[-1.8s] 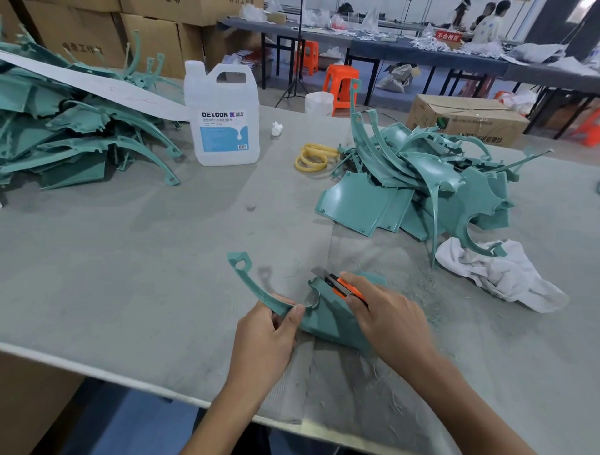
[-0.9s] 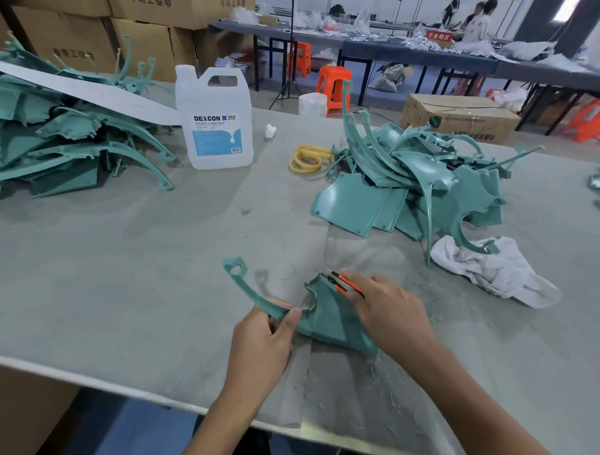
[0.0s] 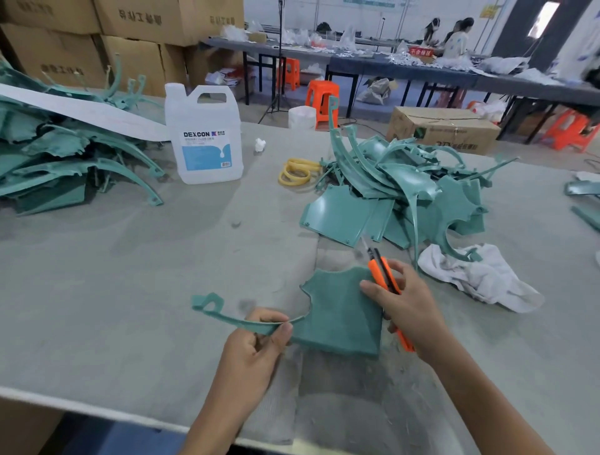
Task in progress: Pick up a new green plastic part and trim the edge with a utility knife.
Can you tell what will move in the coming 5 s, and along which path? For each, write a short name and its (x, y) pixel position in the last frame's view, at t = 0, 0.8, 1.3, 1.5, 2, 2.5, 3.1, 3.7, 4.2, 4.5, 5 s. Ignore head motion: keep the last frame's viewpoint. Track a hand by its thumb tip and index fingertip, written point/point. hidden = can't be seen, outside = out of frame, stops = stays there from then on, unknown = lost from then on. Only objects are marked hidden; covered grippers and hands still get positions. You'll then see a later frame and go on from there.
green plastic part with curved arm: (337, 314) (333, 284) (329, 273) (329, 272) (331, 274) (333, 275) (334, 280) (331, 282) (335, 285) (335, 287) (316, 299)
orange utility knife: (386, 286) (395, 268) (342, 299) (336, 300) (344, 300) (336, 294) (352, 340) (386, 335) (429, 329) (407, 310) (392, 332)
left hand: (290, 323)/(288, 319) (308, 290)/(305, 292) (298, 285)/(300, 287) (300, 287)/(304, 292) (298, 289)/(302, 295) (301, 291)/(303, 296) (303, 294)/(302, 297) (302, 294)/(301, 296) (304, 293)/(309, 290) (302, 297)/(312, 283) (314, 310)/(303, 299)
right hand: (361, 283)/(376, 265) (370, 282)/(375, 271) (336, 313)/(338, 299) (329, 312)/(331, 282) (338, 307)/(332, 271) (334, 309)/(329, 272) (336, 308)/(313, 325) (372, 299)/(352, 307) (412, 297)/(397, 302) (380, 284)/(377, 285) (370, 319)/(367, 318)

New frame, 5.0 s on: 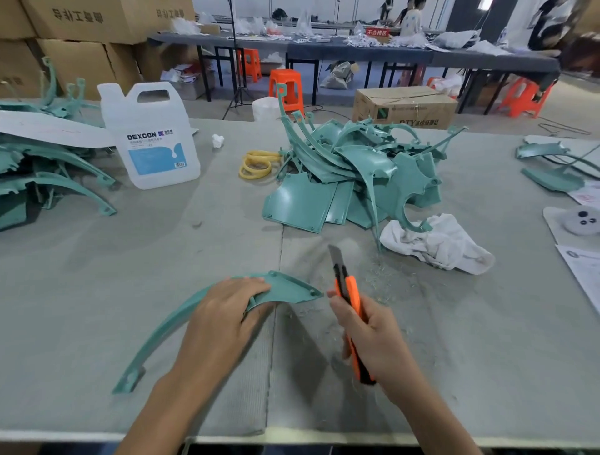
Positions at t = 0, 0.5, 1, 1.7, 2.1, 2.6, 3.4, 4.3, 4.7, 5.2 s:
green plastic part with curved arm: (277, 289) (274, 282) (267, 274) (265, 276) (268, 278) (275, 282) (242, 258) (240, 260) (240, 259) (227, 257)
orange utility knife: (352, 310) (330, 336) (342, 313) (341, 311) (337, 319) (343, 312) (325, 332) (343, 260) (308, 322) (339, 252)
left hand: (274, 299)/(266, 291) (270, 294)/(266, 283) (260, 281)/(260, 278) (263, 280)/(259, 278) (262, 285)/(261, 281) (245, 303)/(258, 273) (248, 279)/(254, 298) (237, 287)/(243, 299) (235, 281)/(240, 295) (232, 285)/(235, 306)
right hand: (330, 300)/(328, 300) (323, 324)/(314, 316) (334, 304)/(327, 295) (331, 301)/(325, 294) (330, 312)/(325, 304) (316, 291)/(315, 280) (316, 343)/(309, 326) (328, 263)/(327, 261) (293, 338)/(284, 316) (324, 260)/(321, 255)

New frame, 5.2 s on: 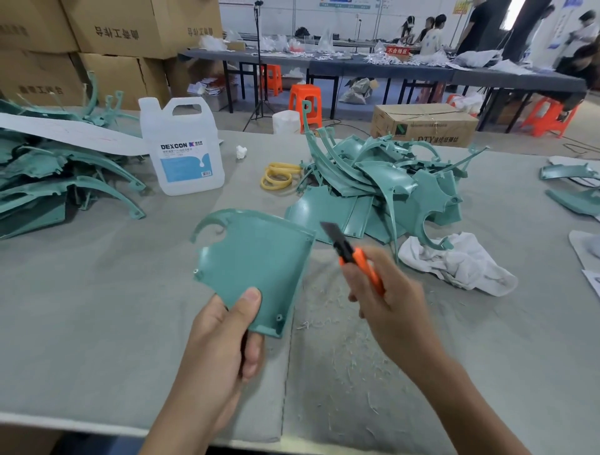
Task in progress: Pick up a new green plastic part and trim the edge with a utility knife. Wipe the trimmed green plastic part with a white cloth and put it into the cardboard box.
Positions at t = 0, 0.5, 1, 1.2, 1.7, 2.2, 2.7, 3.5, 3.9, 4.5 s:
green plastic part with curved arm: (256, 265) (264, 271) (259, 271) (260, 271) (254, 261) (263, 247) (285, 282) (276, 301) (277, 324) (292, 371)
orange utility knife: (363, 265) (359, 253) (404, 321) stops
white cloth: (457, 264) (457, 264) (474, 257) (438, 254) (425, 258) (312, 261) (336, 249) (324, 270) (306, 273) (282, 290)
left hand: (259, 291)/(261, 311) (255, 303)/(256, 331) (253, 301)/(262, 322) (258, 300)/(265, 319) (261, 293)/(262, 312) (297, 284)/(305, 294) (310, 330)/(303, 337) (249, 275)/(247, 259) (244, 286)/(244, 279) (275, 320)/(277, 294)
right hand: (347, 272)/(344, 268) (347, 255)/(347, 256) (421, 260)/(426, 266) (455, 254)/(470, 251) (429, 264)/(442, 287) (313, 292)/(299, 278) (337, 254)/(328, 250) (322, 285)/(317, 278) (319, 274)/(317, 298) (287, 290)/(315, 311)

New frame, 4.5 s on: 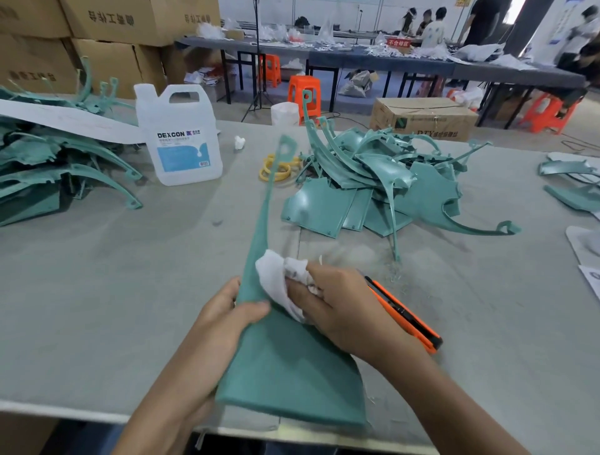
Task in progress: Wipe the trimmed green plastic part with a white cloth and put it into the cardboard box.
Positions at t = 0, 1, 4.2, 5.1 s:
green plastic part with curved arm: (291, 361) (297, 335) (302, 307) (288, 301)
white cloth: (283, 279) (365, 181) (317, 221) (368, 240)
left hand: (274, 310)/(276, 285) (306, 338)/(307, 300) (270, 280)/(308, 264) (248, 298)/(265, 274)
right hand: (286, 281)/(315, 302) (375, 194)/(378, 201) (328, 226)/(323, 233) (372, 238)/(376, 229)

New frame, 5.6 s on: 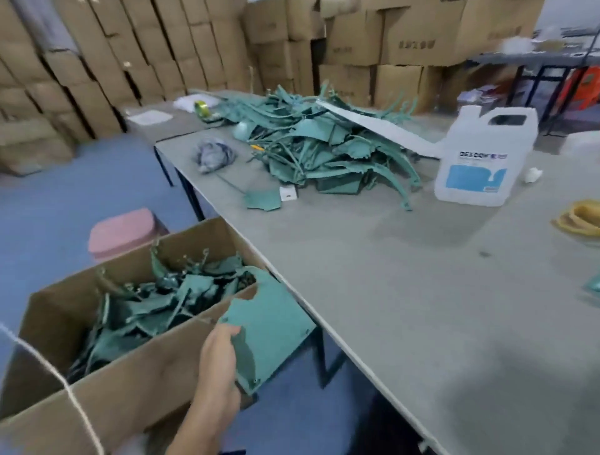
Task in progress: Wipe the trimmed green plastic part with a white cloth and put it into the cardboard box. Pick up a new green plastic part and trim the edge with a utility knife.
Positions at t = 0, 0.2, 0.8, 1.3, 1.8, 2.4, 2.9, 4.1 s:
green plastic part with curved arm: (345, 333) (286, 319) (186, 295) hidden hidden hidden hidden hidden
green plastic part with curved arm: outside outside outside outside outside outside (559, 392) outside

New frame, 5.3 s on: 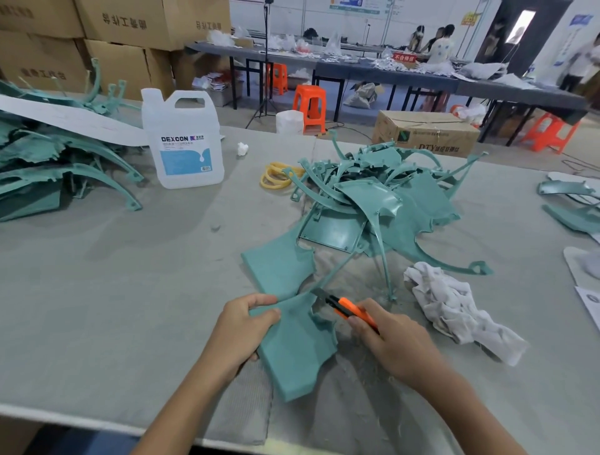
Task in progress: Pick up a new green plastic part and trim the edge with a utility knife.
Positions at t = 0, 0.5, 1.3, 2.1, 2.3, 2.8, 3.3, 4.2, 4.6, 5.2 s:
orange utility knife: (352, 311) (358, 307) (367, 285) (354, 283) (375, 259) (341, 315) (371, 270) (389, 281) (387, 275) (399, 276)
green plastic part with curved arm: (295, 344) (295, 345) (293, 345) (296, 358) (300, 362) (296, 361) (294, 363) (276, 355) (276, 356) (232, 287)
left hand: (279, 311)/(279, 300) (282, 313)/(276, 290) (273, 317)/(272, 310) (275, 322)/(274, 311) (274, 324)/(276, 312) (274, 329)/(274, 316) (271, 327)/(272, 315) (333, 349)/(308, 284) (331, 347)/(308, 284) (328, 399)/(342, 374)
right hand: (352, 317)/(357, 316) (357, 314)/(364, 317) (369, 289)/(377, 291) (353, 286)/(364, 290) (386, 260)/(394, 266) (340, 320)/(344, 314) (370, 275)/(378, 278) (391, 288)/(386, 280) (389, 284)/(387, 276) (366, 272)/(373, 287)

